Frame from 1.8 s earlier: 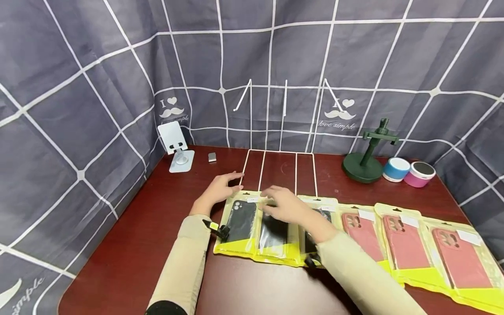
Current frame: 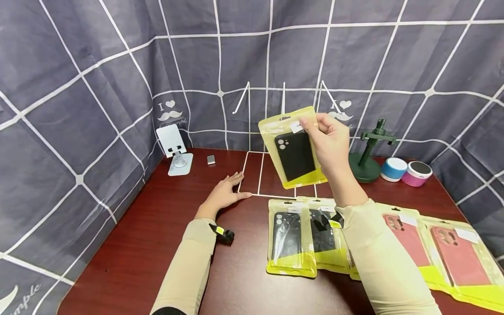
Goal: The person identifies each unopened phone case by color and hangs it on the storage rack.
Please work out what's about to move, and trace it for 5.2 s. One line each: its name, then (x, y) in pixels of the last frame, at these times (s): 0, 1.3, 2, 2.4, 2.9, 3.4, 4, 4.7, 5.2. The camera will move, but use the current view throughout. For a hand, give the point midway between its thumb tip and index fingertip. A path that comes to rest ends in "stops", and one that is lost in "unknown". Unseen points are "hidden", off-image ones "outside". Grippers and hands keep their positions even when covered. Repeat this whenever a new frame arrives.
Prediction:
black phone case in yellow pouch: (294, 151) (283, 122) stops
black phone case in yellow pouch: (289, 237) (289, 237) (289, 239) (284, 239) (286, 231) (291, 221) (294, 215) (295, 187) (283, 161)
right hand: (303, 121) (304, 105) (297, 207) (298, 212) (303, 206) (307, 195) (309, 187) (313, 163) (301, 134)

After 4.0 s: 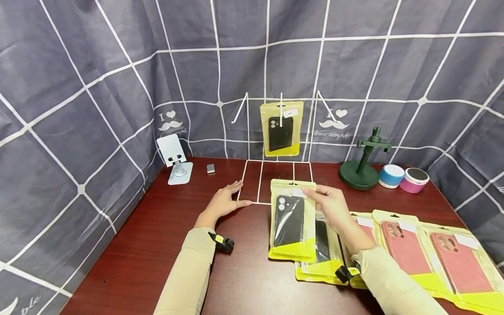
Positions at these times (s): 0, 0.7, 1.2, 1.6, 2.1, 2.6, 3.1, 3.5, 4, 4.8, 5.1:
black phone case in yellow pouch: (292, 220) (292, 193) (281, 167) (281, 158) (285, 141) (282, 138) stops
right hand: (307, 193) (310, 170) (298, 141) (297, 132) (296, 118) (298, 117) (306, 120) (313, 139) (324, 194) (324, 217) (325, 218)

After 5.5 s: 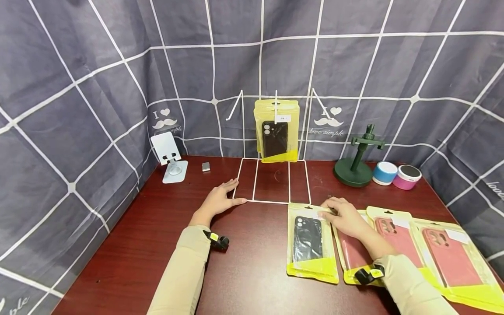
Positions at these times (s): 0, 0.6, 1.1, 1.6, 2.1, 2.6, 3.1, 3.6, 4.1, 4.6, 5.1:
black phone case in yellow pouch: (310, 242) (311, 237) (310, 236) (304, 203) (291, 180) (290, 169) (284, 155) (284, 150) (281, 145) (277, 140) (277, 140)
right hand: (322, 213) (323, 209) (323, 204) (321, 178) (309, 155) (301, 140) (293, 127) (292, 122) (289, 118) (290, 117) (296, 120)

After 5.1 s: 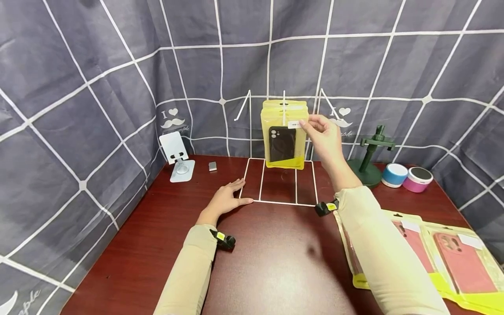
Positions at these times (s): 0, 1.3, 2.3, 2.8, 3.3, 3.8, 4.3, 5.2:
pink phone case in yellow pouch: (352, 255) (352, 255) (365, 254) (361, 251) (348, 196) (341, 164) (340, 150) (327, 135)
right hand: (304, 120) (356, 219) (361, 220) (360, 211) (367, 173) (365, 132) (359, 117) (351, 108)

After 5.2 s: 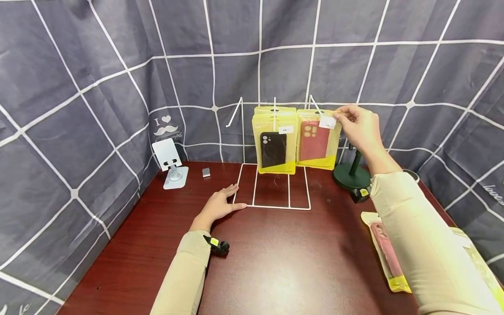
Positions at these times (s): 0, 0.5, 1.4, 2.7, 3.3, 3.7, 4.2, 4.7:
pink phone case in yellow pouch: (388, 251) (388, 251) (388, 251) (390, 251) (384, 237) (384, 224) (384, 205) (367, 187)
right hand: (338, 113) (342, 115) (384, 217) (382, 227) (385, 212) unknown

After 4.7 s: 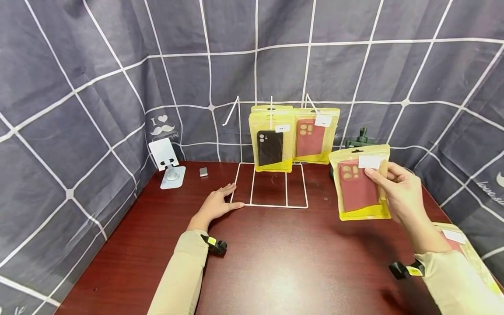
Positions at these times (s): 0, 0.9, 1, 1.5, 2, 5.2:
pink phone case in yellow pouch: (362, 183) (330, 154) (328, 151) (320, 143) stops
right hand: (374, 174) (341, 143) (339, 141) (326, 130) (330, 134) unknown

